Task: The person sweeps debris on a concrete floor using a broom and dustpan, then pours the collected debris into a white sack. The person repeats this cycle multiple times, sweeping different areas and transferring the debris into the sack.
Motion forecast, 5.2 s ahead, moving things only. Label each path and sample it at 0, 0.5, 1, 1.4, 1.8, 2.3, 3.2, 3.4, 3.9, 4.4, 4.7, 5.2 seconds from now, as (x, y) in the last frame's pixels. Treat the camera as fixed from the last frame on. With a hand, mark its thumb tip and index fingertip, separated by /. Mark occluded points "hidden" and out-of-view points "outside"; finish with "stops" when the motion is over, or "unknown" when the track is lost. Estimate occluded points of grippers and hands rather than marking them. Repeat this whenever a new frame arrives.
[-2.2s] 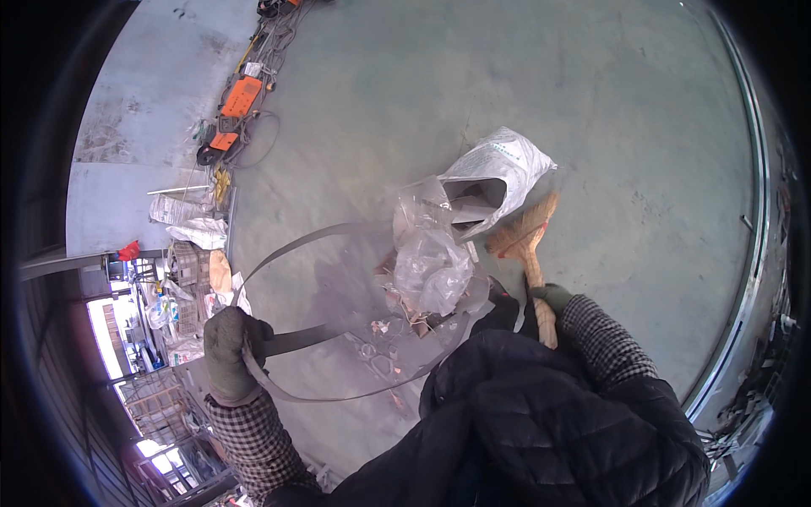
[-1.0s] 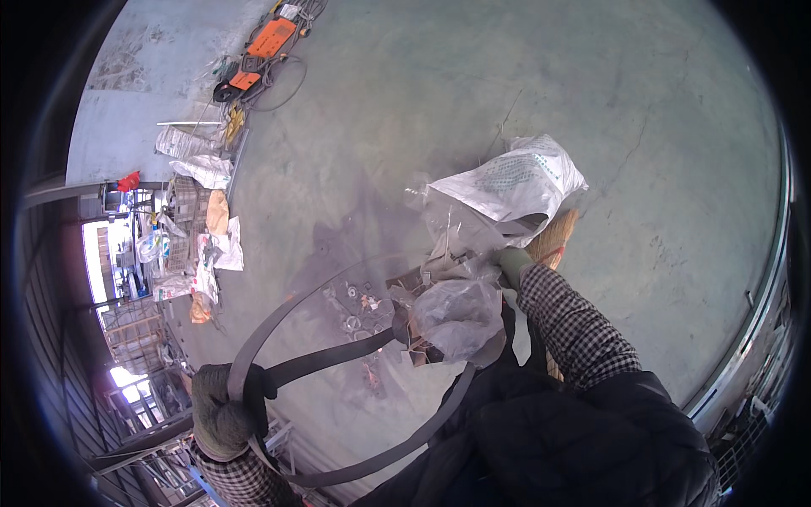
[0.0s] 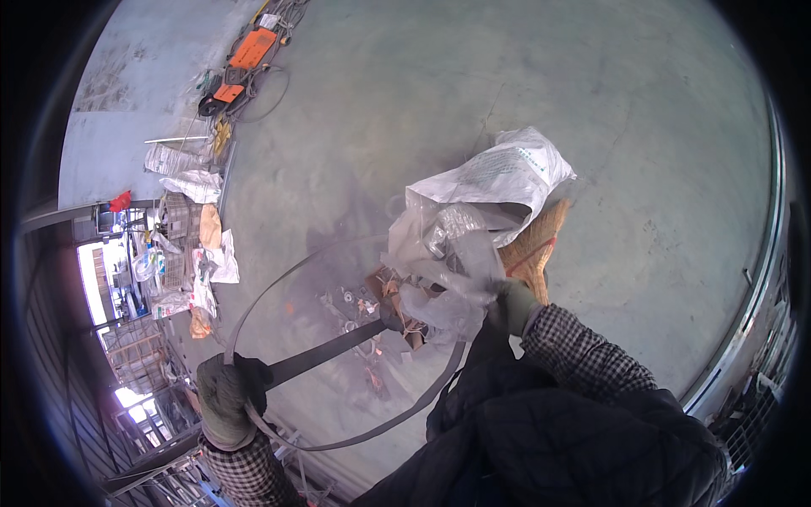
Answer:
metal dustpan with strap handle: (390, 319) (392, 299) (410, 275) (418, 269) (422, 268) (414, 257) (457, 251) (490, 244) (529, 230) (560, 218) (564, 216) (610, 203)
white woven sack: (504, 184) (511, 174) (520, 177) (526, 171) (535, 160) (509, 168) (537, 151) (543, 161) (555, 166) (568, 168) (576, 166) (589, 163)
crumpled clear plastic wrap: (446, 269) (441, 252) (454, 227) (461, 213) (449, 239) (437, 246) (501, 212) (521, 208) (563, 196) (580, 194) (593, 200) (642, 185)
left hand: (225, 370)/(252, 385) (197, 325)/(232, 362) (178, 278)/(208, 326) (225, 288)/(247, 326) (292, 364)/(273, 353) (310, 347)/(290, 354) (384, 295)/(362, 298) (408, 251)/(380, 264) (510, 257)/(463, 211) (567, 62)/(493, 80) (576, 36)/(500, 60) (615, 46)/(546, 64)
right hand: (489, 285)/(484, 286) (507, 216)/(502, 235) (514, 245)/(515, 262) (514, 251)/(529, 241) (486, 232)/(490, 203) (463, 250)/(463, 250) (504, 207)/(502, 197) (514, 234)/(517, 211) (519, 240)/(521, 236) (511, 223)/(510, 223) (522, 220)/(520, 221) (541, 205)/(538, 207)

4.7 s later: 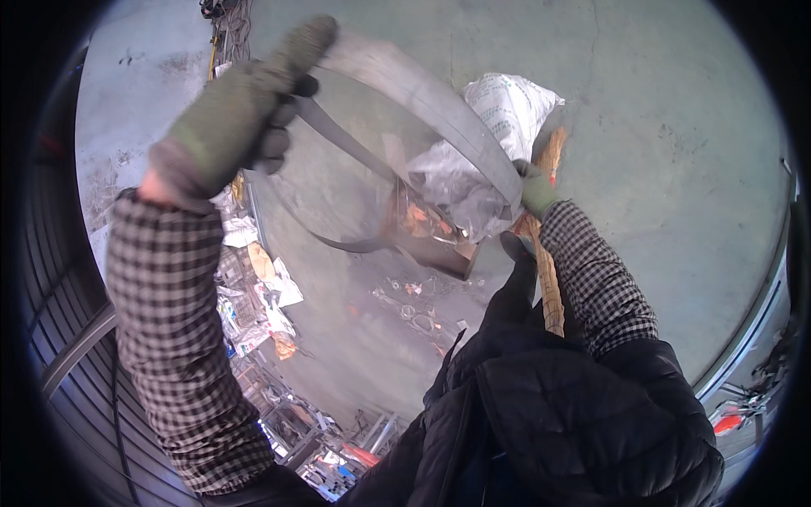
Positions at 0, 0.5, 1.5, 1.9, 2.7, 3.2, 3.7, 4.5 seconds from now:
metal dustpan with strap handle: (426, 241) (433, 234) (424, 232) (399, 242) (378, 281) (373, 286) (446, 297) (327, 308)
white woven sack: (504, 122) (504, 120) (526, 106) (489, 132) (504, 126) (494, 137) (523, 126) (478, 154)
crumpled clear plastic wrap: (469, 200) (503, 173) (453, 206) (381, 260) hidden hidden hidden hidden
left hand: (317, 51)/(304, 113) (326, 43)/(298, 126) (328, 143)/(363, 117) (430, 142)/(329, 222) (284, 273)/(292, 219) (314, 177)/(430, 82) (320, 242)/(368, 176) (256, 305)/(255, 289)
right hand: (500, 181)/(500, 181) (510, 161)/(512, 162) (512, 167)/(515, 158) (523, 146)/(528, 138) (513, 152)/(517, 146) (510, 155)/(512, 141) (508, 163)/(513, 147) (499, 175)/(504, 165)

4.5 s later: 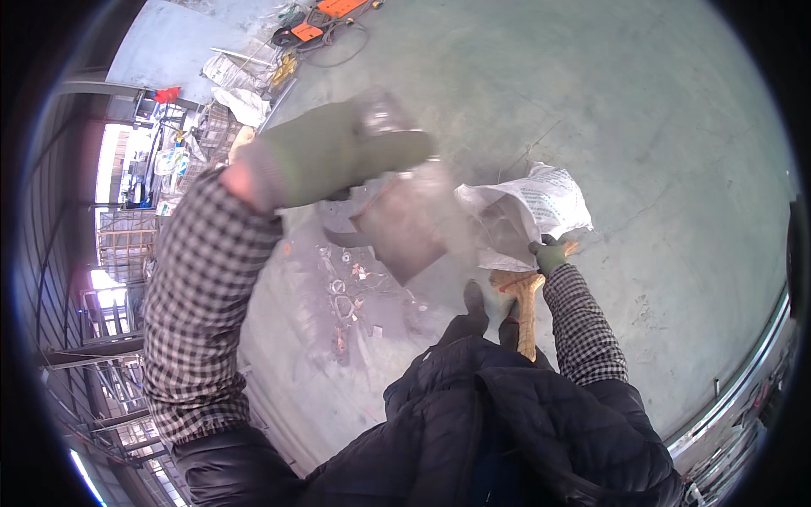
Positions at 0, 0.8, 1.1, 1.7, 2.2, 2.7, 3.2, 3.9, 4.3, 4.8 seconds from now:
metal dustpan with strap handle: (403, 228) (400, 275) (414, 284) (449, 294) (450, 288) (438, 293) stops
white woven sack: (526, 215) (518, 208) (568, 182) (531, 186) (512, 203) (528, 202) (524, 198) (570, 196) (574, 199) (548, 216)
left hand: (395, 168)/(392, 156) (362, 282)/(363, 294) (385, 295)/(382, 310) (415, 317)/(417, 329) (403, 268)/(390, 276) (488, 179)/(488, 182) (512, 216)/(510, 209) (529, 209)/(523, 222) (556, 204)/(548, 216) (502, 227)/(498, 237)
right hand: (530, 241)/(535, 237) (564, 217)/(572, 219) (630, 177)/(623, 174) (577, 177)/(581, 180) (562, 227)/(569, 227) (571, 230)/(576, 231) (572, 218)/(577, 218) (632, 202)/(636, 200) (637, 186)/(638, 188) (601, 213)/(604, 210)

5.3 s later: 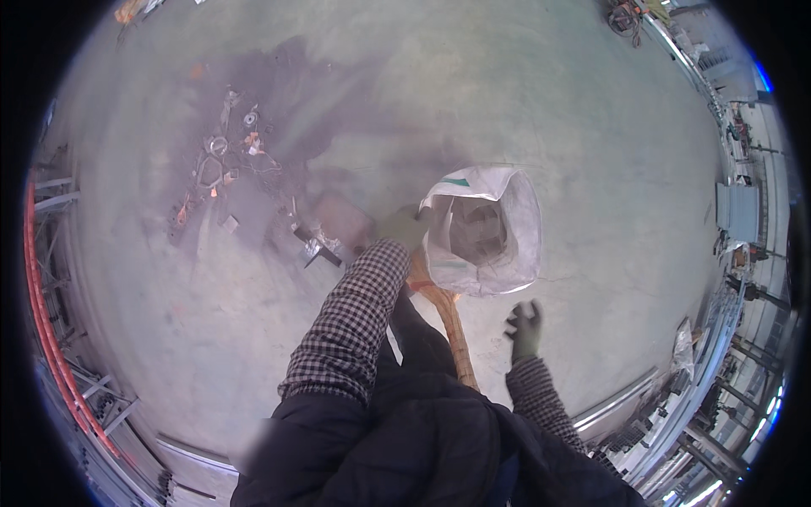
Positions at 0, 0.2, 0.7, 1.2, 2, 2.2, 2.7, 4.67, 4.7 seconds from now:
straw broom: (442, 300) (442, 300) (435, 305) (433, 337) (395, 333) (359, 324) (237, 260) (183, 256) (187, 250)
metal dustpan with strap handle: (337, 222) (337, 222) (337, 222) (335, 237) (233, 286) (198, 321) (184, 364) (197, 336) (196, 336)
white woven sack: (482, 231) (481, 230) (459, 215) stops
left hand: (429, 207)/(416, 211) (428, 206)/(417, 210) (379, 215)/(373, 204) (334, 249)/(313, 218) (196, 353)/(195, 344) (188, 373)/(186, 370) (167, 393)/(167, 393) stops
right hand: (511, 308)/(524, 305) (449, 358)/(457, 356) (433, 367)/(435, 367) (423, 410)/(424, 405) (365, 402)/(372, 397) (324, 375)/(329, 375) (214, 334)/(226, 321) (188, 266)/(202, 252) (191, 261)/(206, 248)

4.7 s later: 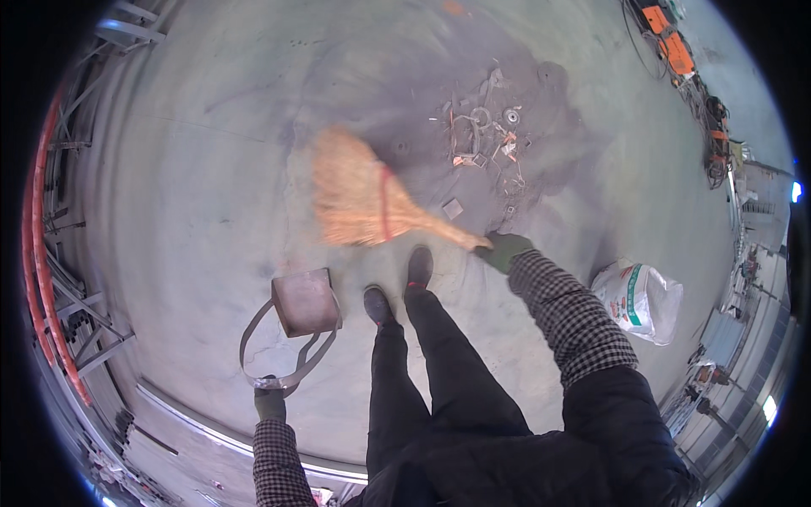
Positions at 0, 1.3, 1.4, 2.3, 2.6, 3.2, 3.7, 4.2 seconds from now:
straw broom: (395, 210) (405, 167) (370, 142) (426, 9) (455, 59) (443, 50) (458, 169) (444, 193)
left hand: (278, 383)/(271, 376) (287, 377)/(281, 373) (286, 378)/(280, 374) (283, 401)/(285, 404) (283, 402)/(285, 408) (279, 397)/(281, 400) (283, 384)/(277, 378) (278, 366)/(271, 361)
right hand: (480, 253)/(493, 243) (482, 262)/(486, 251) (450, 232)/(457, 217) (459, 64)/(468, 51) (495, 121)/(501, 109) (491, 120)/(496, 110) (546, 271)/(548, 240) (550, 234)/(541, 209)

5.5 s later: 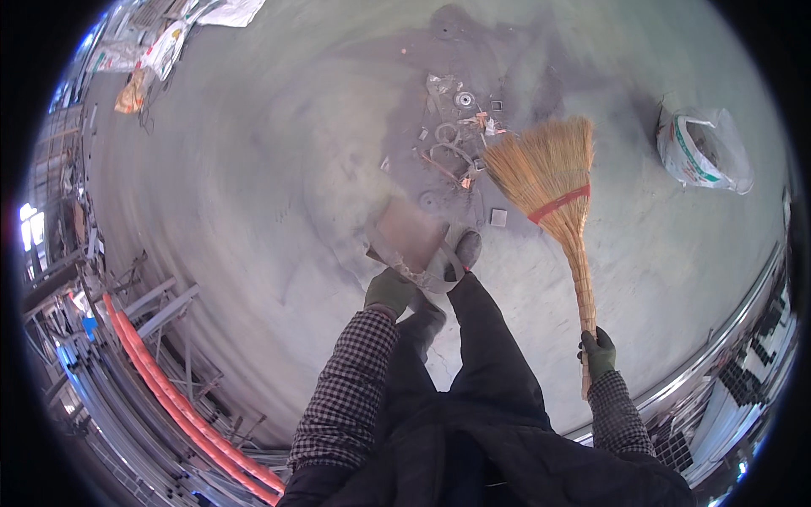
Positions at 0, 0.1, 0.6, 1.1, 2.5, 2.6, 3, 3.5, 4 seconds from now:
straw broom: (563, 213) (563, 212) (583, 207) (597, 140) (491, 133) (510, 138) (578, 203) (581, 250) (600, 272)
metal dustpan with strap handle: (409, 236) (412, 232) (458, 151) (483, 122) (450, 139) (450, 146) (469, 142) (461, 164) (477, 196)
left hand: (411, 280)/(402, 279) (413, 274)/(403, 271) (456, 152)/(441, 141) (479, 130)/(467, 125) (429, 199)/(428, 188) (428, 196)/(427, 184) (426, 184)/(424, 172) (419, 180)/(415, 165) (443, 181)/(437, 164)
right hand: (585, 335)/(586, 329) (581, 336)/(582, 330) (575, 339)/(579, 331) (577, 287)/(597, 261) (571, 289)/(571, 250) (573, 300)/(579, 261) (568, 346)/(579, 318) (550, 353)/(552, 338) (555, 350)/(554, 340)

